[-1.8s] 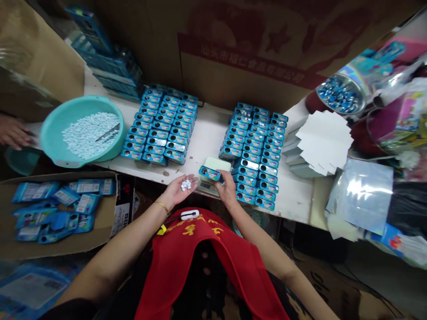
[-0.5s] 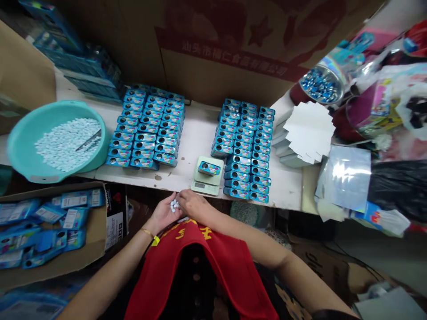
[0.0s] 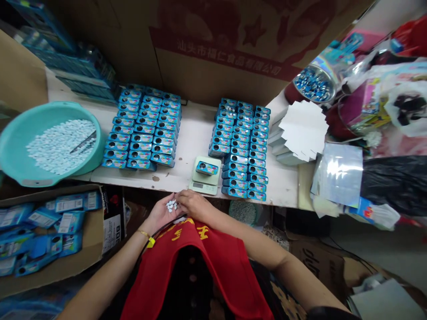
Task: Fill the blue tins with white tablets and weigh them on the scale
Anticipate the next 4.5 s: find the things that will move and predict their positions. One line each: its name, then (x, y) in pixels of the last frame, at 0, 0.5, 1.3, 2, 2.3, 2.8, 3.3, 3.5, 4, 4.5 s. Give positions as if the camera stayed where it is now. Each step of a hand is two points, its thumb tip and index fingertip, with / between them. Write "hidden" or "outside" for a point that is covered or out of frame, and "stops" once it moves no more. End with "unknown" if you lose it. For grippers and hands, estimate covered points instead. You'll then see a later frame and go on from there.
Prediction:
blue tin: (207, 168) (207, 168) (207, 168) (207, 168) (207, 168) (207, 168) (207, 168) (207, 168) (202, 169) (160, 167)
handful of white tablets: (171, 205) (181, 187) (170, 213) (184, 187) (176, 195) (166, 205) (172, 208) (171, 212) (164, 211) (153, 198)
left hand: (176, 196)/(178, 195) (183, 179)/(188, 176) (174, 201)/(177, 201) (186, 179)/(192, 176) (178, 186)/(184, 183) (168, 196)/(174, 191) (174, 197)/(178, 196) (176, 202)/(178, 202) (165, 202)/(171, 197) (155, 190)/(159, 185)
right hand: (179, 206)/(176, 204) (201, 169)/(197, 167) (176, 211)/(173, 209) (200, 175)/(194, 175) (208, 166)/(205, 165) (208, 165)/(205, 165) (180, 205)/(176, 202) (177, 212)/(174, 212) (204, 174)/(202, 165) (187, 164)/(187, 157)

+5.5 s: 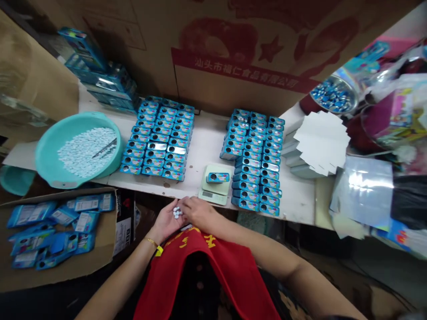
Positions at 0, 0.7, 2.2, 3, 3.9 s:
handful of white tablets: (177, 212) (180, 219) (183, 220) (185, 211) (172, 210)
left hand: (178, 201)/(185, 198) (184, 205)/(186, 208) (185, 203)/(196, 202) (189, 197)/(196, 195) (170, 203)/(171, 202)
right hand: (189, 209)/(185, 206) (185, 217)/(182, 215) (185, 221)/(180, 219) (219, 175)/(215, 174) (227, 180)/(227, 168)

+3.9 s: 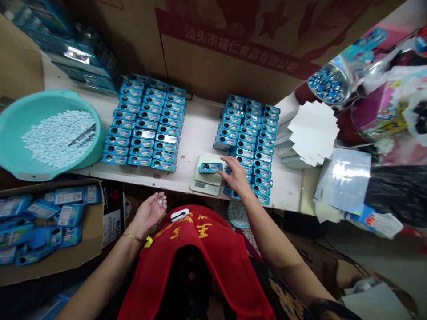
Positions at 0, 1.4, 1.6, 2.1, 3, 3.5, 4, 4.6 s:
blue tin: (211, 168) (208, 166) (210, 168) (214, 169) (210, 168) (193, 105) stops
blue tin: (225, 141) (225, 141) (225, 141) (225, 141) (225, 141) (224, 141) (222, 141) (209, 162)
handful of white tablets: (161, 203) (180, 177) (180, 182) (176, 213) (164, 212) (142, 213) (142, 204) (152, 207)
left hand: (159, 195)/(161, 194) (181, 175)/(182, 169) (181, 175)/(183, 171) (178, 206)/(178, 214) (167, 201)/(175, 200) (144, 201)/(149, 199) (145, 194)/(150, 191) (156, 197)/(161, 194)
right hand: (220, 171)/(220, 158) (209, 172)/(209, 162) (211, 173)/(212, 163) (177, 213)/(176, 209) (210, 174)/(210, 163) (195, 104)/(192, 98) (223, 138)/(221, 134) (217, 166)/(214, 169)

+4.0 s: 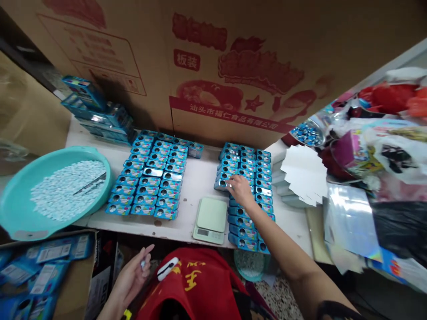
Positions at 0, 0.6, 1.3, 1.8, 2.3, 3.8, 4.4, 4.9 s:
blue tin: (224, 184) (213, 208) (216, 217) (217, 215) (217, 215) (217, 214) (201, 230) (207, 232)
handful of white tablets: (143, 264) (155, 267) (160, 274) (176, 262) (169, 271) (172, 265) (193, 231) (195, 232)
left hand: (147, 250)/(152, 245) (159, 254)/(164, 249) (163, 262)/(168, 256) (179, 252)/(182, 248) (172, 259)/(175, 255) (173, 262)/(176, 251) (188, 221)/(193, 222) (193, 223)/(197, 223)
right hand: (225, 183)/(223, 179) (222, 214)/(219, 216) (234, 221)/(228, 213) (234, 235)/(229, 229) (215, 226)/(215, 222) (227, 221)/(223, 207) (213, 240)/(206, 228) (221, 242)/(214, 229)

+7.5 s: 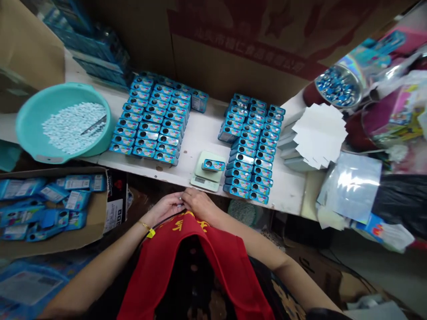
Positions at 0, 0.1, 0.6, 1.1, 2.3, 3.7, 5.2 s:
blue tin: (230, 132) (230, 132) (230, 132) (230, 132) (225, 133) (212, 165) (212, 165)
handful of white tablets: (169, 210) (172, 207) (182, 197) (165, 196) (144, 202) hidden hidden
left hand: (183, 204)/(188, 196) (184, 204)/(189, 196) (183, 196)/(190, 188) (168, 193)/(170, 186) (146, 197)/(147, 191) (175, 204)/(179, 192) (174, 203)/(173, 201)
right hand: (184, 202)/(184, 202) (185, 202)/(185, 202) (202, 176)/(198, 175) (227, 172)/(229, 161) (223, 125)/(222, 122) (172, 204)/(170, 205) (170, 206)/(167, 213)

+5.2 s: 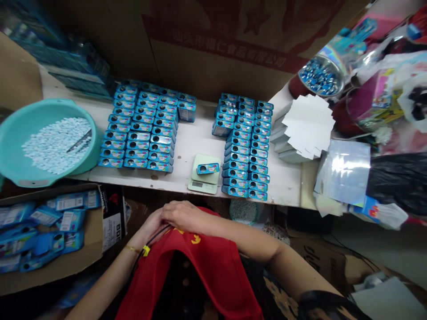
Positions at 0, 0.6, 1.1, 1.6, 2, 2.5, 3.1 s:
handful of white tablets: hidden (170, 214) (178, 204) (186, 194) (192, 186) (187, 175) hidden
left hand: (172, 213)/(170, 211) (173, 204)/(177, 208) (169, 196)/(180, 197) (173, 196)/(183, 198) (190, 181)/(193, 179) (193, 177)/(193, 172) (208, 169)/(211, 167)
right hand: (168, 217)/(165, 225) (208, 169)/(204, 166) (172, 213)/(170, 212) unknown

